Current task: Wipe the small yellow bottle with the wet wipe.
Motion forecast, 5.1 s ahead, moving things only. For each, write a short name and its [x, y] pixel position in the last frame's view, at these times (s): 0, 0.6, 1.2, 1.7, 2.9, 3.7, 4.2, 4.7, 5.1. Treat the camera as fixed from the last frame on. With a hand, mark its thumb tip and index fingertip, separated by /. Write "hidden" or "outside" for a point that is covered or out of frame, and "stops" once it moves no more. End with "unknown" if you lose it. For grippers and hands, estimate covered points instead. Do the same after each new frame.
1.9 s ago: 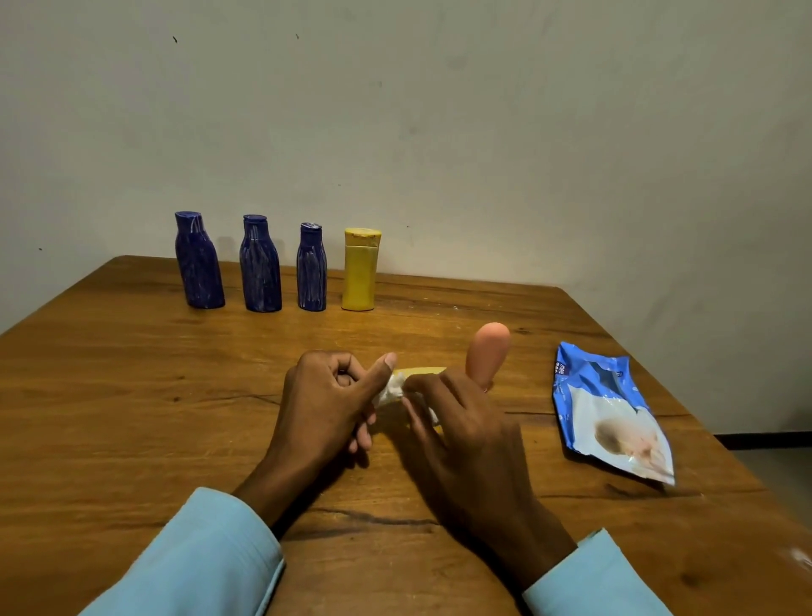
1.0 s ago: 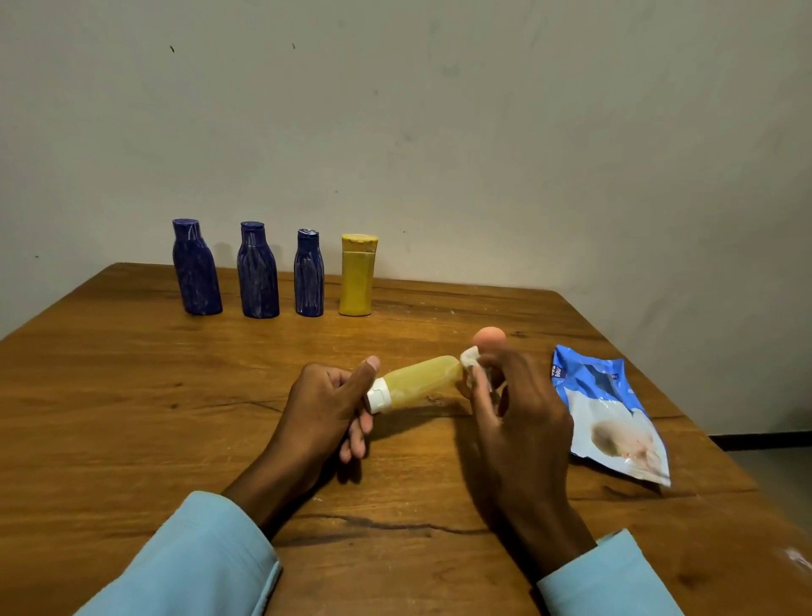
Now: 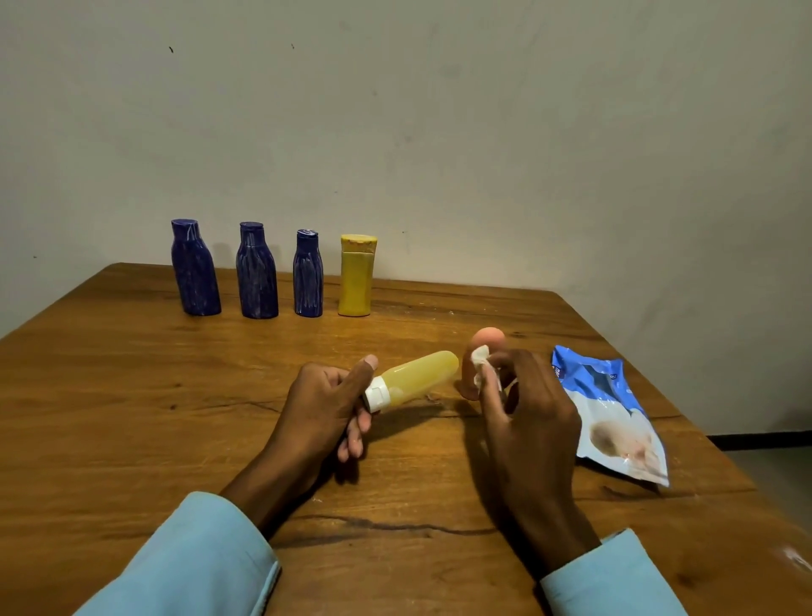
small yellow bottle with white cap: [414, 378] [414, 381] [408, 375] [412, 369] [420, 370] [422, 364] stops
white wet wipe: [480, 361] [463, 365] [455, 372] [456, 376] [465, 378] [415, 396] [414, 400] [443, 383] [486, 367]
left hand: [374, 357]/[376, 404] [375, 357]/[378, 407] [366, 354]/[377, 406] [360, 351]/[370, 363] [379, 363]/[381, 374] [391, 371]/[384, 378] [393, 377]/[384, 376] stops
right hand: [484, 372]/[495, 350] [472, 375]/[477, 354] [464, 375]/[466, 357] [465, 373]/[463, 362] [459, 381]/[462, 363] [418, 407]/[419, 387] [418, 405]/[420, 389] [440, 389]/[445, 374] [488, 367]/[495, 352]

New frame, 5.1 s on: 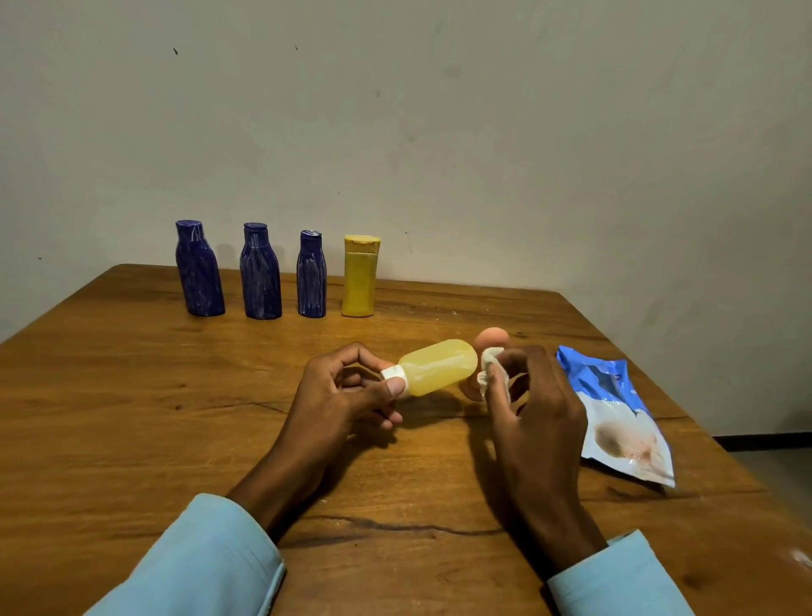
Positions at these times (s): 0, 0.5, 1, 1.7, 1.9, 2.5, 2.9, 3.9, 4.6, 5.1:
white wet wipe: [490, 367] [472, 372] [444, 384] [486, 363] [468, 370] [471, 375] [460, 373] [440, 396] [468, 373] [439, 397]
right hand: [492, 367]/[499, 353] [473, 375]/[481, 362] [446, 387]/[453, 376] [486, 371]/[496, 352] [471, 379]/[474, 359] [477, 381]/[479, 361] [471, 382]/[468, 363] [446, 408]/[440, 390] [474, 383]/[471, 358] [449, 401]/[443, 386]

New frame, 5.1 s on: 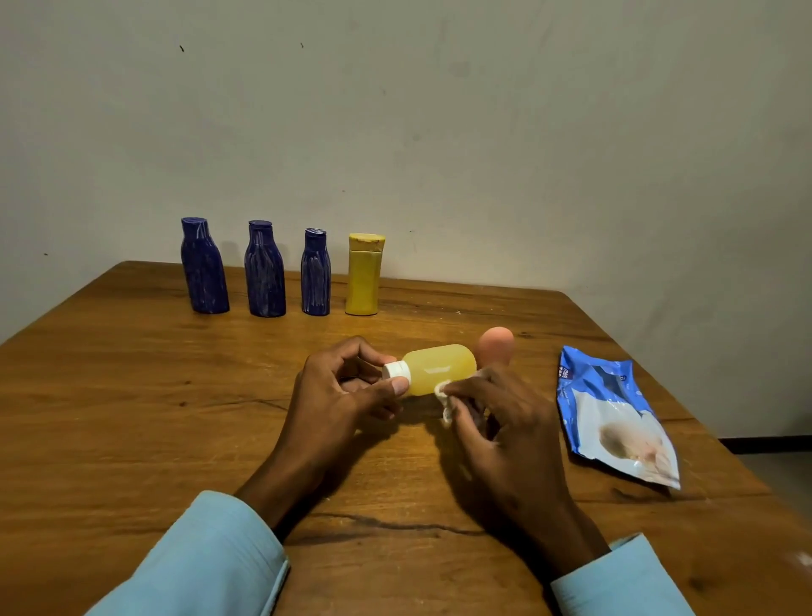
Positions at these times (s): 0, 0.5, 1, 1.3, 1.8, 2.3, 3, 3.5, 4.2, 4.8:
small yellow bottle with white cap: [433, 370] [433, 372] [432, 376] [432, 368] [429, 360] [428, 364] [425, 372] [421, 372] [424, 375] [401, 370]
white wet wipe: [444, 396] [447, 383] [443, 381] [502, 361] [488, 359] [477, 364] [419, 370] [455, 354] [465, 358] [439, 398]
left hand: [400, 383]/[391, 368] [403, 384]/[395, 370] [403, 387]/[395, 372] [394, 381]/[386, 365] [389, 372]/[384, 362] [386, 370]/[384, 364] [383, 355]/[394, 387] [377, 348]/[389, 383] [400, 378]/[396, 347] [413, 382]/[408, 360]
right hand: [454, 400]/[448, 385] [458, 395]/[450, 375] [447, 405]/[437, 366] [512, 377]/[513, 347] [497, 379]/[497, 345] [488, 384]/[479, 350] [426, 413]/[423, 356] [471, 395]/[470, 347] [474, 387]/[479, 332] [451, 410]/[438, 387]

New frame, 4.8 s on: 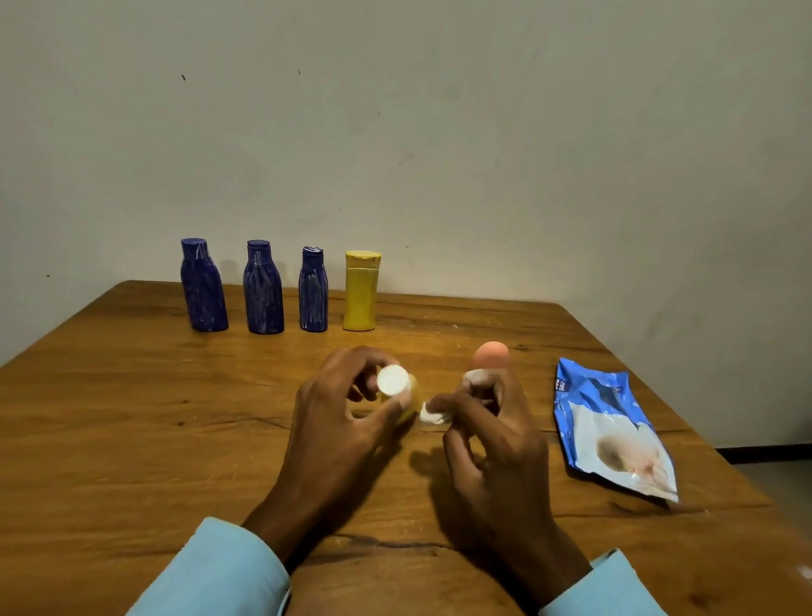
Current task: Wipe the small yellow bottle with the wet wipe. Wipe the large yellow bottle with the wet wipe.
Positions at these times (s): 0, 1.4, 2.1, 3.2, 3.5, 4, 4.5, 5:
small yellow bottle with white cap: [397, 387] [447, 366] stops
white wet wipe: [435, 414] [521, 383] [515, 381] [532, 377] [529, 378] [540, 362] [504, 384] [449, 425]
large yellow bottle: [362, 291] [362, 291] [362, 291] [362, 291] [363, 293] [388, 370] [422, 417] [428, 416]
left hand: [410, 398]/[404, 376] [451, 399]/[448, 373] [455, 395]/[452, 373] [361, 252]/[354, 234] [356, 262]/[355, 251] [399, 339]/[389, 317] [443, 422]/[431, 401] [431, 431]/[428, 406]
right hand: [447, 426]/[433, 403] [539, 391]/[523, 371] [482, 385]/[498, 372] [547, 387]/[539, 358] [544, 387]/[535, 362] [552, 371]/[551, 354] [510, 403]/[515, 377] [441, 448]/[446, 416]

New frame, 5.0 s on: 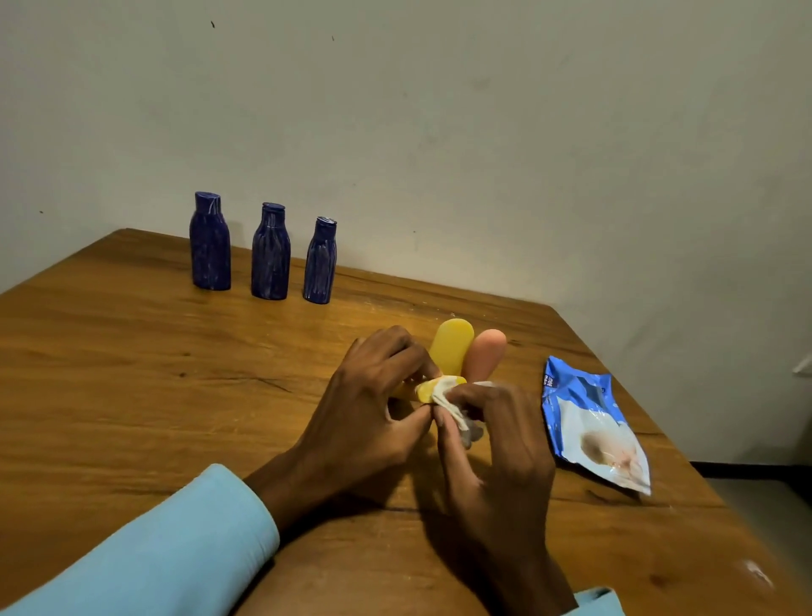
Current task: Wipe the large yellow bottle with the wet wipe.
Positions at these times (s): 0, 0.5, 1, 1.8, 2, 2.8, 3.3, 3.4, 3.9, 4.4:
white wet wipe: [453, 401] [475, 390] [473, 390] [479, 390] [475, 392] [470, 395] [468, 405] [467, 404] [413, 395] [422, 393]
large yellow bottle: [429, 392] [431, 392] [430, 391] [426, 399] [427, 406] [421, 418] [413, 414] [411, 415] [438, 411] [420, 402]
left hand: [434, 406]/[434, 381] [441, 404]/[435, 380] [440, 403]/[434, 378] [446, 431]/[443, 364] [428, 435]/[437, 368] [414, 367]/[401, 384] [395, 423]/[409, 359] [392, 421]/[408, 367] [422, 430]/[430, 384] [426, 428]/[424, 382]
right hand: [442, 422]/[452, 392] [468, 416]/[478, 384] [471, 417]/[476, 388] [469, 415]/[478, 381] [468, 414]/[475, 383] [468, 414]/[473, 388] [469, 416]/[470, 396] [466, 415]/[469, 396] [398, 434]/[392, 402] [418, 427]/[411, 395]

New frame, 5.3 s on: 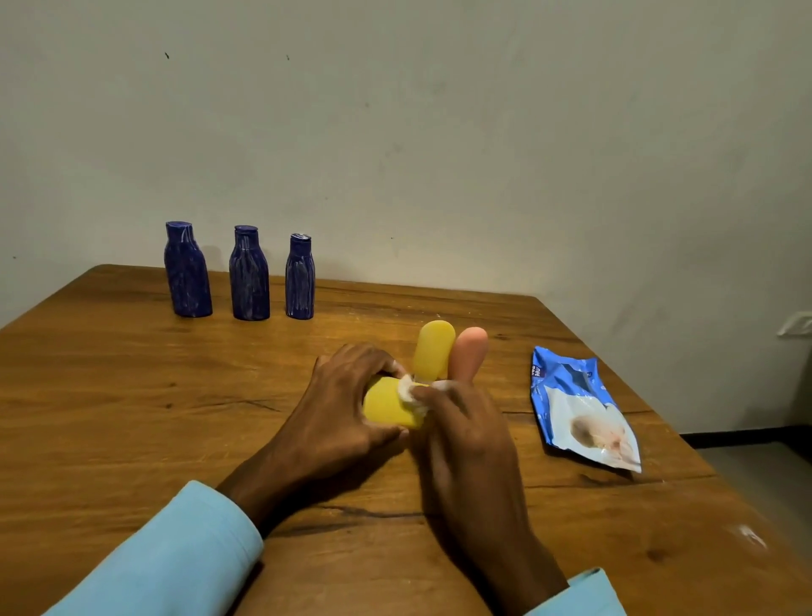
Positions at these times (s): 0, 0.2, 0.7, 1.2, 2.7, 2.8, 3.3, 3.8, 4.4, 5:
white wet wipe: [411, 392] [454, 400] [480, 390] [471, 392] [443, 421] [459, 408] [459, 421] [453, 429] [460, 402] [448, 397]
large yellow bottle: [406, 404] [407, 401] [408, 398] [409, 400] [394, 392] [395, 394] [391, 391] [390, 392] [398, 396] [396, 394]
left hand: [409, 430]/[404, 381] [404, 429]/[399, 375] [405, 423]/[393, 372] [402, 424]/[396, 375] [384, 415]/[382, 365] [385, 415]/[384, 365] [380, 413]/[381, 359] [380, 413]/[380, 360] [387, 387]/[383, 386] [387, 397]/[384, 377]
right hand: [419, 434]/[411, 386] [456, 420]/[455, 388] [477, 414]/[485, 390] [475, 407]/[477, 383] [456, 429]/[440, 416] [474, 419]/[458, 405] [475, 420]/[457, 413] [467, 421]/[449, 415] [474, 414]/[458, 396] [461, 419]/[447, 389]

